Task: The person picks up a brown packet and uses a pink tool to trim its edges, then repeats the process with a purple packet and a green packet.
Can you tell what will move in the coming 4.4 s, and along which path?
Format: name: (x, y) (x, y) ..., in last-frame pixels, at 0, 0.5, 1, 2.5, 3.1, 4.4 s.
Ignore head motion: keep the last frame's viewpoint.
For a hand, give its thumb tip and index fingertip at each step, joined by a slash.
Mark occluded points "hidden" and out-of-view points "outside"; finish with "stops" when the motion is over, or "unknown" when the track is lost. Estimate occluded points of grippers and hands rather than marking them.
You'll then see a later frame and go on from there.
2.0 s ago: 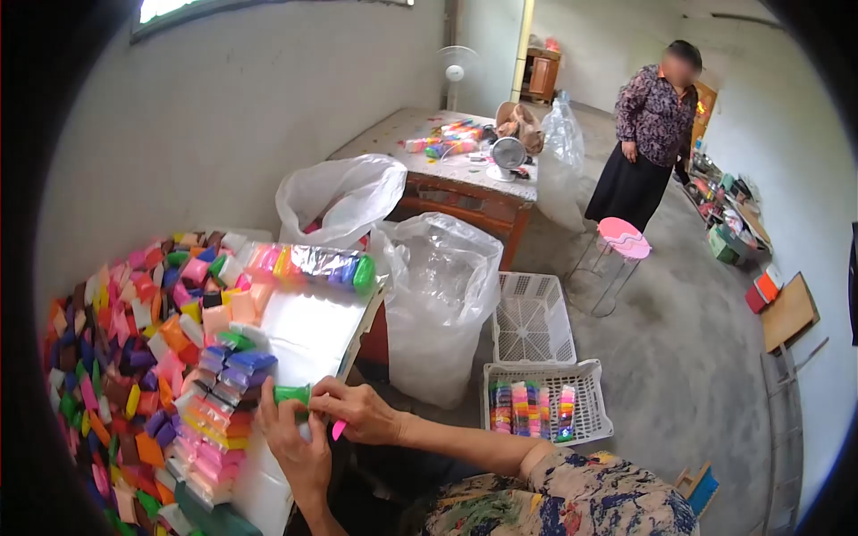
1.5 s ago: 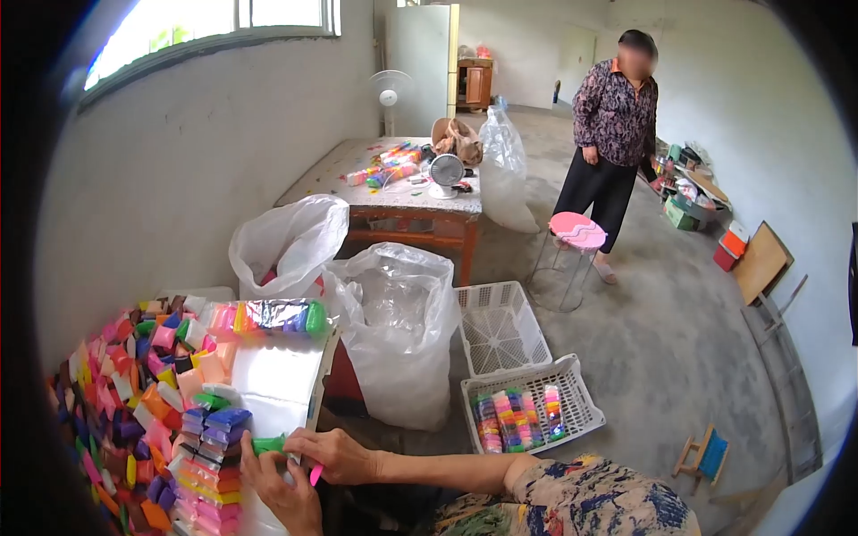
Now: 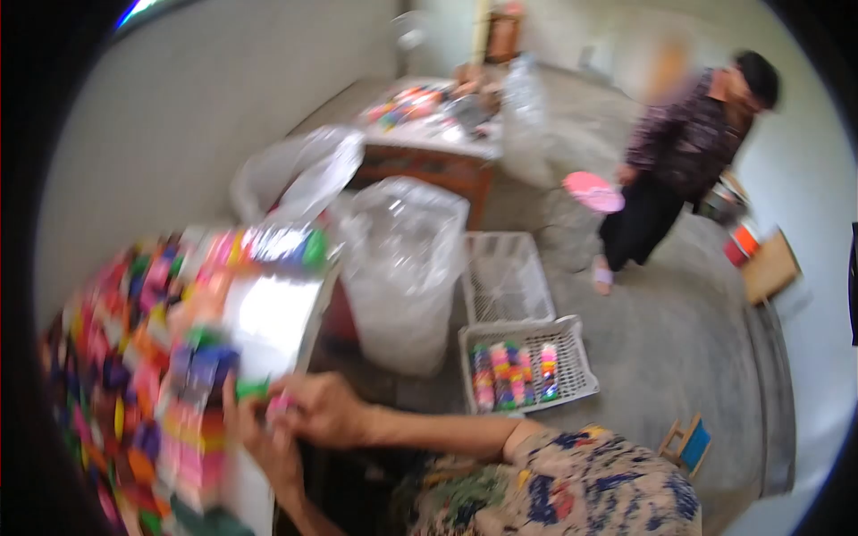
right hand: (278, 414)/(276, 392) (292, 386)/(292, 382) (287, 395)/(282, 389) (289, 401)/(292, 399) (291, 401)/(293, 396) (285, 406)/(287, 399)

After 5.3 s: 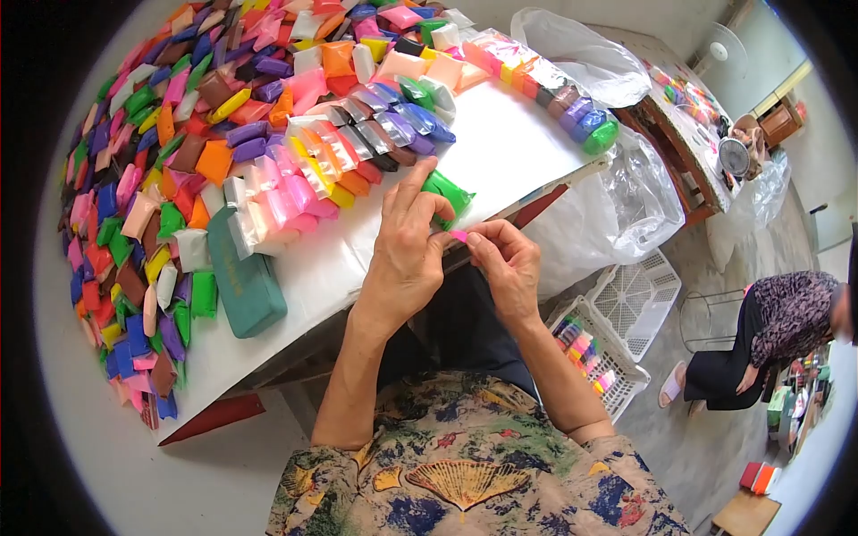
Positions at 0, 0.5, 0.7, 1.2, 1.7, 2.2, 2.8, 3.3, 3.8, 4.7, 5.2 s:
small pink plastic tool: (463, 237) (473, 232) (470, 235) (482, 243) (482, 225) (485, 235) (486, 235) (484, 234) (481, 232) (473, 227) (480, 231)
right hand: (471, 234)/(464, 235) (480, 231)/(474, 232) (478, 235)/(476, 236) (485, 229)/(480, 231) (487, 228)/(486, 228) (483, 235)/(486, 226) (484, 234)/(487, 226) (482, 233)/(485, 226) (477, 230)/(483, 227) (479, 229)/(475, 240) (485, 232)/(489, 240)

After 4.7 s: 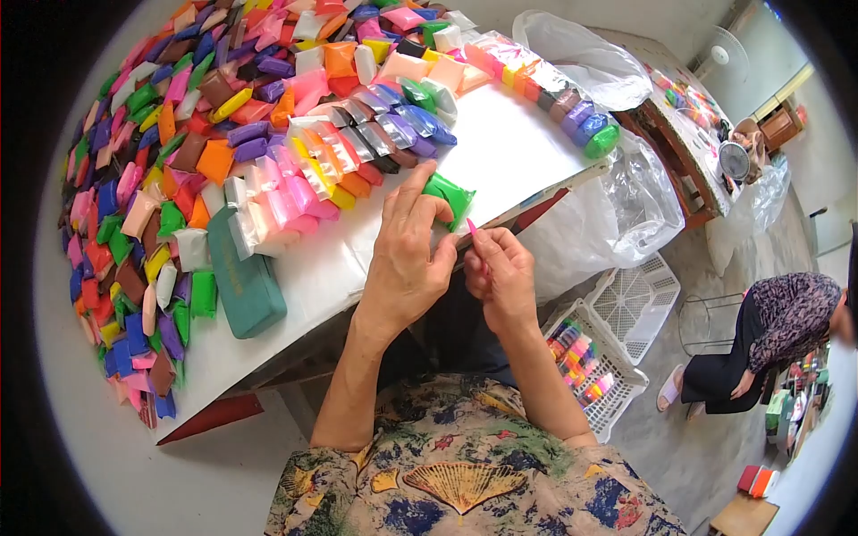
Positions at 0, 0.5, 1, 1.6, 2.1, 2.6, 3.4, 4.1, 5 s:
right hand: (480, 233)/(475, 243) (486, 235)/(490, 243) (485, 239)/(491, 244) (481, 236)/(487, 234) (483, 233)/(490, 233) (478, 232)/(488, 235) (487, 235)/(492, 241) (488, 232)/(496, 236) (476, 231)/(478, 240)

